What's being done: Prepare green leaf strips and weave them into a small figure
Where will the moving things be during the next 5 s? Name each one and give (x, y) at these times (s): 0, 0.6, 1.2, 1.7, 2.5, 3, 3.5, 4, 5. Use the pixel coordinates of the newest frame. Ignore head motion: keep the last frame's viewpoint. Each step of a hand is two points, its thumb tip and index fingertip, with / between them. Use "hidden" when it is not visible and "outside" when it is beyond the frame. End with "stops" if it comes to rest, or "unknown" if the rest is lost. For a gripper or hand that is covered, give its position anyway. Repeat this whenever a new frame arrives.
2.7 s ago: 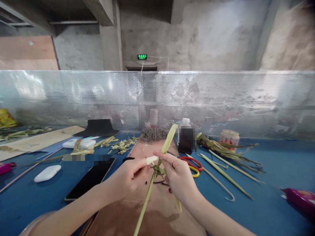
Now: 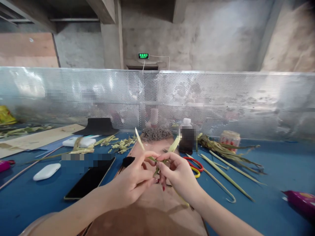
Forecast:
woven green leaf figure: (157, 165) (153, 162) (151, 166) (150, 168) (151, 161) (152, 161) (153, 168) (153, 163) (153, 165)
left hand: (151, 180)/(156, 189) (148, 167)/(148, 173) (146, 170)/(144, 177) (145, 171)/(143, 177) (146, 163)/(150, 165) (145, 167)/(148, 167) (146, 172)/(150, 175) (153, 169)/(149, 174) (150, 169)/(150, 174)
right hand: (157, 162)/(159, 162) (156, 167)/(154, 153) (159, 173)/(155, 169) (158, 175)/(154, 169) (164, 165)/(157, 154) (159, 167)/(154, 164) (162, 175)/(154, 165) (160, 169)/(158, 172) (157, 172)/(157, 172)

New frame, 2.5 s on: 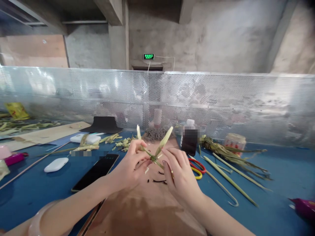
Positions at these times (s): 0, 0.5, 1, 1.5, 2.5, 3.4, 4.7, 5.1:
woven green leaf figure: (154, 159) (154, 159) (155, 166) (155, 161) (155, 163) (153, 167) (155, 161) (152, 158)
left hand: (148, 161)/(152, 162) (148, 165)/(151, 165) (148, 169)/(152, 172) (155, 166)/(152, 171) (153, 167)/(152, 172) (149, 169)/(149, 174) (151, 165)/(151, 166) (146, 159)/(150, 161)
right hand: (166, 164)/(160, 152) (161, 165)/(156, 162) (164, 172)/(156, 163) (162, 167)/(160, 170) (159, 170)/(159, 170) (162, 174)/(156, 169) (160, 170)/(156, 163) (163, 165)/(159, 158)

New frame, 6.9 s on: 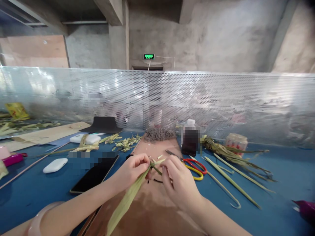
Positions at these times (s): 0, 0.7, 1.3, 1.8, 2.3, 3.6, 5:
woven green leaf figure: (152, 165) (153, 171) (152, 174) (153, 173) (155, 171) (156, 171) (155, 169)
left hand: (150, 164)/(148, 170) (150, 169)/(149, 173) (149, 170)/(148, 172) (151, 171)/(148, 173) (151, 173)/(152, 177) (152, 168)/(152, 177) (157, 179)/(154, 175)
right hand: (164, 170)/(159, 169) (159, 172)/(155, 174) (161, 181)/(159, 186) (161, 182)/(157, 184) (162, 178)/(156, 177) (154, 184)/(152, 156) (158, 182)/(156, 151)

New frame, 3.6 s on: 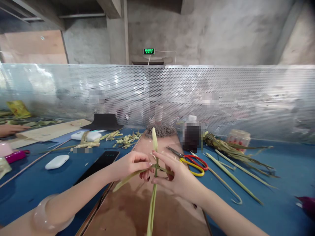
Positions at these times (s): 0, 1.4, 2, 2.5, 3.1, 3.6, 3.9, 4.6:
woven green leaf figure: (157, 168) (156, 166) (155, 163) (155, 161) (150, 158) (154, 162) (154, 165) (153, 168)
left hand: (152, 165)/(152, 173) (157, 176)/(154, 171) (158, 173)/(158, 168) (156, 167)/(158, 159) (153, 158)/(152, 157) (158, 165)/(158, 164) (156, 170)/(156, 169) (160, 172)/(154, 173)
right hand: (154, 181)/(153, 153) (158, 179)/(157, 147) (155, 174)/(156, 148) (157, 163)/(156, 149) (164, 160)/(160, 153) (161, 158)/(159, 162) (161, 156)/(164, 162) (160, 159)/(167, 138)

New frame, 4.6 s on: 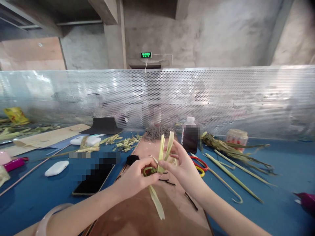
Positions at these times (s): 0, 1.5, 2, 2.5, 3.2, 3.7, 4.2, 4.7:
woven green leaf figure: (154, 170) (150, 173) (151, 170) (152, 168) (149, 167) (152, 163) (154, 177) (153, 180)
left hand: (160, 174)/(155, 176) (154, 179)/(156, 178) (160, 174)/(156, 174) (160, 171)/(157, 172) (148, 153)/(152, 163) (144, 150)/(146, 157) (154, 166)/(158, 176) (157, 171)/(153, 179)
right hand: (160, 162)/(166, 140) (155, 173)/(151, 178) (161, 168)/(154, 170) (167, 166)/(155, 157) (164, 175)/(154, 152) (172, 172)/(161, 150) (180, 182)/(158, 163) (169, 173)/(156, 161)

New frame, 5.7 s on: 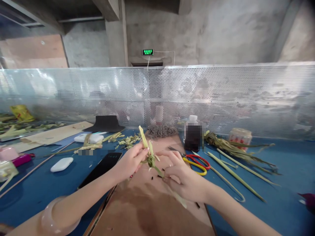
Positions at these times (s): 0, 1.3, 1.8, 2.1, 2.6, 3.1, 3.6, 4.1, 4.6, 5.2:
woven green leaf figure: (151, 161) (154, 178) (156, 181) (157, 183) (154, 164) (153, 164) (153, 163) (155, 166) stops
left hand: (148, 149)/(150, 153) (159, 169)/(157, 173) (159, 172)/(157, 177) (160, 175)/(158, 180) (154, 156)/(153, 163) (154, 154)/(155, 162) (150, 151)/(150, 159) (154, 156)/(153, 163) (155, 155)/(153, 163) (153, 151)/(149, 162)
right hand: (169, 178)/(169, 187) (164, 169)/(164, 175) (170, 166)/(167, 176) (170, 166)/(167, 174) (159, 170)/(157, 175) (163, 174)/(157, 176) (161, 174)/(158, 170) (154, 173)/(154, 164) (156, 170)/(157, 171) (158, 172)/(159, 171)

